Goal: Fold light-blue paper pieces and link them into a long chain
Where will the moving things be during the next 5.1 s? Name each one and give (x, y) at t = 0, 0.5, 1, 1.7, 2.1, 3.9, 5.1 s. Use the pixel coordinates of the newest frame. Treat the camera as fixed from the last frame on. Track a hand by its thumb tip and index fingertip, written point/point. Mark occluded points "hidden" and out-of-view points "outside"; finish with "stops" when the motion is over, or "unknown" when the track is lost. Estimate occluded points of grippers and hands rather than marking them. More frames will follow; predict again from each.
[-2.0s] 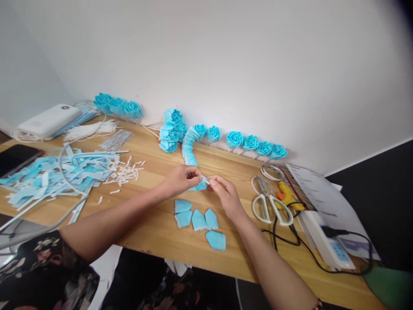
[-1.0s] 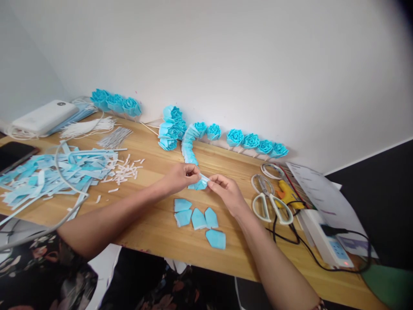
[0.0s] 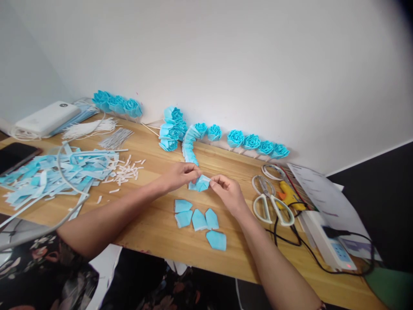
light-blue paper piece: (203, 183) (202, 177) (204, 181) (203, 183) (203, 184) (147, 137) (201, 188)
right hand: (210, 182)/(209, 186) (215, 180)/(212, 179) (209, 183)/(208, 185) (210, 183)/(208, 185) (209, 184)/(207, 186) (145, 146)/(136, 121) (206, 185)/(204, 188)

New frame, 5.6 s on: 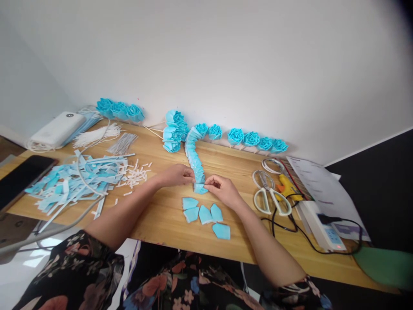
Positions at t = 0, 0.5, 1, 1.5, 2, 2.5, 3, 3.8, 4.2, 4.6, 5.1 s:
right hand: (205, 187)/(204, 185) (204, 186)/(203, 186) (209, 182)/(204, 182) (210, 186)/(199, 185) (210, 186)/(199, 185) (213, 184)/(203, 184) (213, 185)/(203, 185) (216, 179)/(209, 176) (213, 191)/(211, 194) (221, 215)/(218, 212) (228, 241)/(222, 233)

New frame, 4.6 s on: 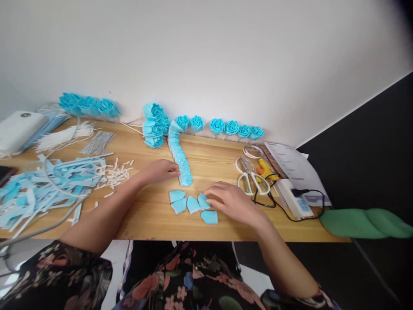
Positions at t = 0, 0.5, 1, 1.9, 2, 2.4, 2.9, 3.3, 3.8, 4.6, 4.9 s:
light-blue paper piece: (209, 217) (210, 218) (209, 186) (191, 168) (191, 166) (194, 175) (197, 170) (194, 170) (198, 167) (204, 163) (204, 162)
left hand: (181, 173)/(179, 177) (181, 174)/(178, 177) (194, 178)/(189, 183) (194, 173)/(188, 176) (193, 170)/(186, 174) (195, 176)/(187, 179) (195, 173)/(192, 176) (194, 172)/(186, 177) (180, 156)/(178, 158) (176, 126)/(178, 124) (175, 115)/(177, 113)
right hand: (208, 202)/(204, 200) (216, 224)/(210, 218) (219, 187)/(215, 190) (194, 171)/(199, 178) (194, 171)/(198, 177) (194, 175)/(198, 178) (197, 170)/(199, 176) (199, 167)/(198, 175) (201, 166)/(202, 172) (209, 163)/(207, 168) (209, 162)/(207, 168)

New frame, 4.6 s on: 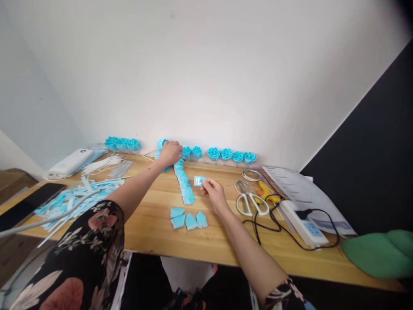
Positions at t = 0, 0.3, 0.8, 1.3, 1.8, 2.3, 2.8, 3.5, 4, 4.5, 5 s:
light-blue paper piece: (199, 181) (200, 180) (200, 180) (201, 181) (200, 180) (206, 158) (189, 154) (187, 149) (190, 144) (187, 167) (195, 172)
long chain of light-blue paper pieces: (183, 179) (184, 176) (183, 176) (184, 176) (183, 176) (183, 177) (175, 175) (171, 174) (176, 168) stops
left hand: (179, 153)/(181, 152) (179, 146)/(181, 145) (179, 147)/(178, 146) (178, 146)/(178, 148) (178, 147)/(177, 148) (178, 149)/(179, 150) (178, 150)/(177, 150) (179, 149)/(180, 149) (173, 145)/(176, 144) (185, 168)/(182, 172) (193, 176)/(191, 179)
right hand: (202, 179)/(202, 186) (203, 179)/(203, 186) (203, 179)/(203, 185) (203, 179)/(204, 185) (203, 178)/(203, 185) (210, 157)/(208, 162) (192, 151)/(191, 153) (190, 145)/(187, 150) (193, 141)/(191, 146) (192, 163)/(190, 170) (195, 176)/(197, 181)

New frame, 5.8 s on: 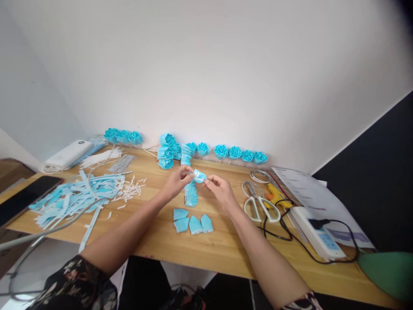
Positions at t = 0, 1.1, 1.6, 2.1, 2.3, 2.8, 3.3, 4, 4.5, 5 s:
left hand: (195, 176)/(192, 178) (197, 184)/(199, 183) (197, 182)/(198, 184) (138, 170)/(133, 178) (142, 171)/(142, 164) (203, 172)/(200, 177) (202, 176)/(198, 181) (201, 180)/(199, 182) stops

